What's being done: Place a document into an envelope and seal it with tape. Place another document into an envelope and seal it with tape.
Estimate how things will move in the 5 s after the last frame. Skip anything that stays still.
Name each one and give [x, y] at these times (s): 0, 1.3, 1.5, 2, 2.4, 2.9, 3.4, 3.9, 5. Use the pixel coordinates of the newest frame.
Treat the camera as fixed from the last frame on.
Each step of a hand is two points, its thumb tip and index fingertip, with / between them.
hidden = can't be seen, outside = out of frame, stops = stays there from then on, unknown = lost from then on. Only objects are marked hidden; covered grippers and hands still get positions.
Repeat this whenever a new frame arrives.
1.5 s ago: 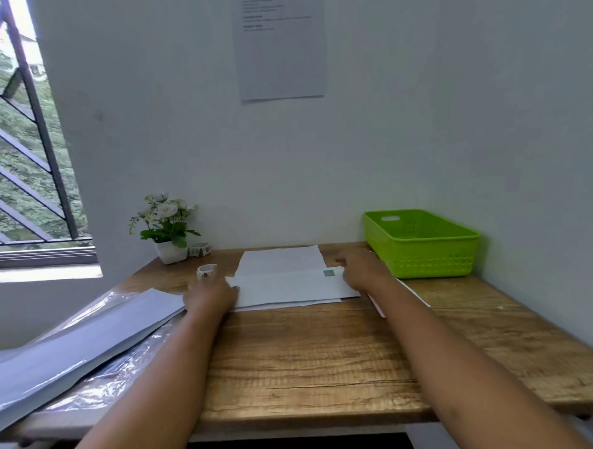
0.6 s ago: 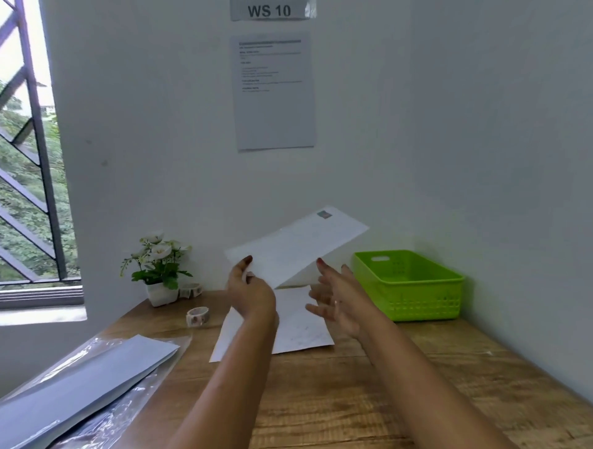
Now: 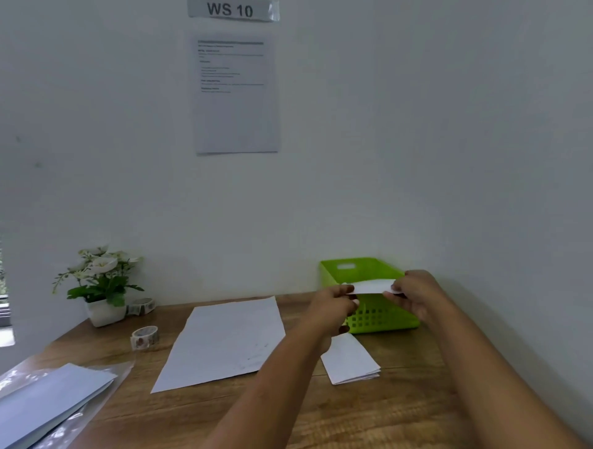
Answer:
white envelope with handwriting: hidden hidden hidden hidden outside [98, 276] [207, 290] [240, 314] [232, 324]
folded white document: [348, 358] [348, 358] [348, 358] [348, 358] [348, 358] [348, 358] [348, 358] [348, 358] [303, 321]
left hand: [358, 301]/[357, 288] [237, 326]/[242, 318] [160, 341]/[164, 329] [46, 421]/[38, 402] [35, 400]/[38, 396] [74, 268]/[85, 269] [168, 286]/[163, 282] [229, 319]/[235, 302] [260, 339]/[273, 325]
right hand: [395, 292]/[390, 286] [256, 329]/[254, 324] [169, 353]/[167, 344] [62, 413]/[70, 380] [65, 417]/[87, 370] [85, 314]/[123, 297] [244, 299]/[247, 291] [258, 323]/[241, 312] [309, 340]/[302, 323]

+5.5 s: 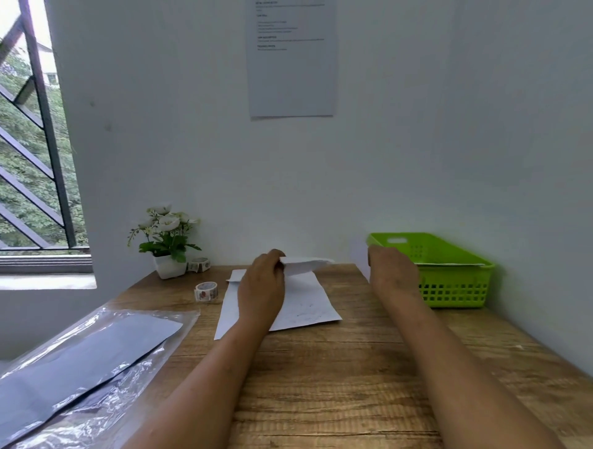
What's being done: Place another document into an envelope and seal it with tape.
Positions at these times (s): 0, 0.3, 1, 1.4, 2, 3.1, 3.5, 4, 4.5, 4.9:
white envelope with handwriting: [289, 267] [271, 257] [261, 292] [280, 293] [285, 289] [285, 281] [286, 281] [296, 280] [305, 275] [304, 273]
folded white document: [365, 259] [354, 236] [351, 285] [346, 289] [343, 305] [339, 310] [346, 309] [342, 317] [316, 309] [315, 300]
left hand: [273, 259]/[281, 255] [267, 234]/[264, 247] [278, 297]/[292, 295] [296, 317]/[295, 302] [301, 319]/[295, 312] [276, 291]/[282, 290] [290, 289]/[288, 288] [305, 290]/[306, 290] [289, 278]/[288, 279] [287, 278]/[287, 280]
right hand: [382, 260]/[372, 256] [384, 237]/[380, 209] [369, 275]/[348, 264] [338, 276]/[341, 286] [326, 271]/[321, 301] [316, 295]/[326, 313] [332, 293]/[336, 299] [330, 293]/[329, 292] [354, 321]/[331, 299] [343, 312]/[329, 289]

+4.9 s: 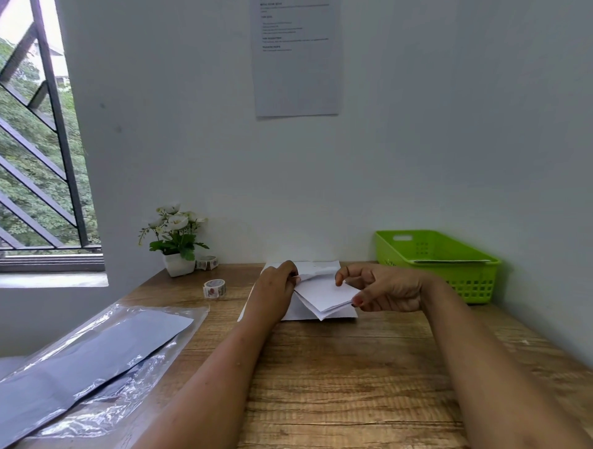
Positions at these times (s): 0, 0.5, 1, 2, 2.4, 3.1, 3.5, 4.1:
white envelope with handwriting: [310, 270] [315, 274] [325, 280] [315, 281] [310, 281] [317, 271] [316, 263] [307, 257]
folded white document: [322, 293] [315, 281] hidden hidden hidden hidden hidden hidden
left hand: [294, 275]/[294, 277] [306, 273]/[309, 272] [314, 273]/[317, 271] [317, 283]/[310, 285] [302, 281]/[302, 280] [301, 264]/[310, 263] [291, 256]/[302, 256] [252, 254]/[258, 247]
right hand: [349, 307]/[336, 285] [321, 274]/[332, 270] [324, 287]/[330, 271] [325, 296]/[326, 289] [317, 293]/[317, 283] [324, 264]/[342, 269] [334, 240]/[361, 260] [363, 242]/[375, 250]

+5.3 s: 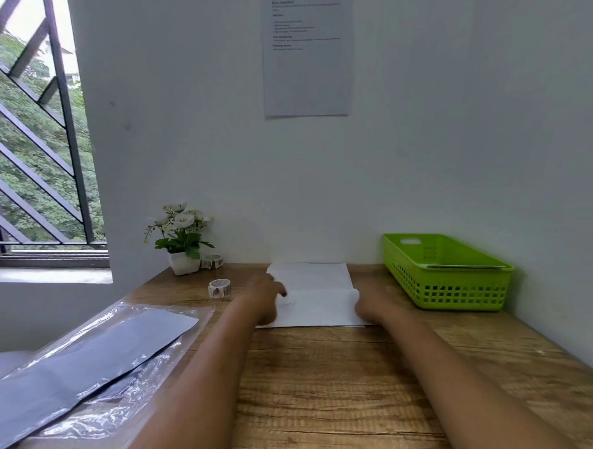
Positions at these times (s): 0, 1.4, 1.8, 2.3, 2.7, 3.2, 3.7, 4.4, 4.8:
roll of patterned sticker tape: [220, 288] [236, 287] [314, 276] [319, 277] [321, 281] [325, 281] [311, 273] [257, 281] [233, 284]
small tape piece with red print: hidden hidden hidden hidden hidden [333, 277] [355, 263] [352, 264] [347, 267]
left hand: [271, 305]/[292, 290] [244, 288]/[232, 288] [316, 293]/[309, 285] [324, 289]/[324, 281] [321, 295]/[324, 287] [331, 287]/[327, 290] [316, 278]/[311, 283] [241, 279]/[236, 269] [340, 273]/[337, 262]
right hand: [356, 301]/[351, 287] [355, 282]/[361, 278] [327, 276]/[321, 265] [327, 280]/[321, 266] [331, 274]/[324, 269] [337, 268]/[336, 275] [363, 260]/[361, 264] [356, 272]/[350, 258] [351, 274]/[347, 259]

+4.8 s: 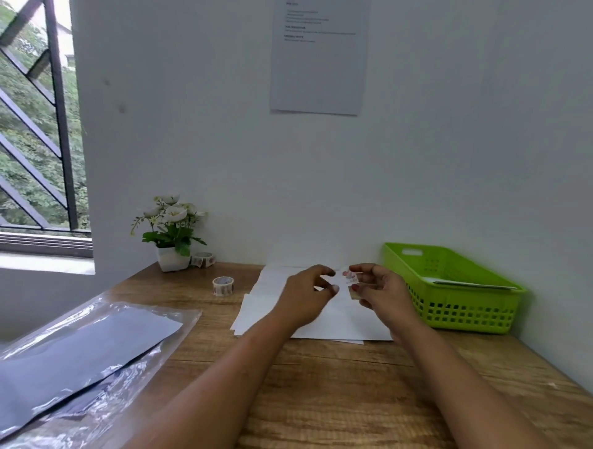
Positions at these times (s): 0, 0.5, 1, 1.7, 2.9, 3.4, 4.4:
small tape piece with red print: [348, 277] [352, 280] [357, 290] [363, 308] stops
left hand: [340, 283]/[337, 270] [352, 284]/[350, 263] [350, 303]/[349, 270] [348, 318]/[352, 299] [353, 321]/[358, 303] [350, 320]/[358, 307] [351, 315]/[353, 299]
right hand: [351, 284]/[348, 269] [360, 287]/[348, 272] [363, 292]/[354, 279] [369, 312]/[362, 299] [366, 312]/[361, 303] [379, 312]/[368, 310] [386, 315]/[354, 306]

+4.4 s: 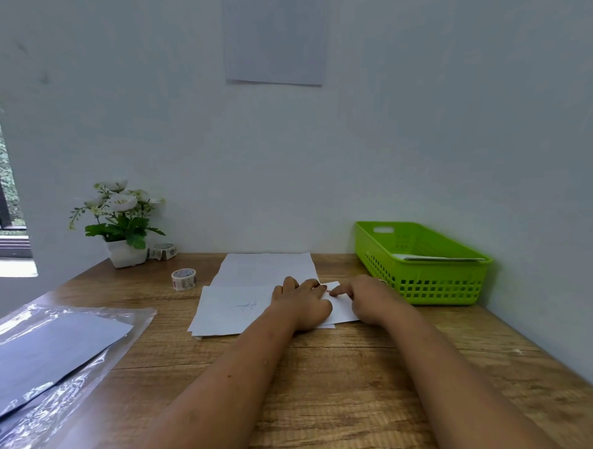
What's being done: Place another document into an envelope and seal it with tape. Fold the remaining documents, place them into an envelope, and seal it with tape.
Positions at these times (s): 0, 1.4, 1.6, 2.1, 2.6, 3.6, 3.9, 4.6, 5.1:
white envelope with handwriting: [273, 307] [272, 307] [287, 306] [284, 289] [277, 256] [420, 236] [434, 258] [442, 258] [443, 258]
small tape piece with red print: [332, 291] [332, 292] [332, 292] [330, 259] [289, 203] hidden hidden hidden hidden
flat white paper sheet: [266, 271] [266, 271] [266, 271] [266, 271] [266, 271] [266, 271] [266, 271] [266, 271] [274, 288]
left hand: [323, 298]/[325, 282] [306, 296]/[306, 280] [260, 297]/[235, 284] [247, 265]/[238, 269] [246, 240]/[245, 252] [375, 281]/[372, 257] [367, 294]/[369, 271] [328, 286]/[329, 264] [262, 291]/[237, 273]
right hand: [359, 295]/[326, 289] [358, 299]/[347, 293] [359, 295]/[355, 297] [337, 277]/[343, 275] [313, 259]/[322, 260] [449, 240]/[447, 239] [473, 240]/[488, 248] [428, 257]/[419, 233] [291, 300]/[307, 285]

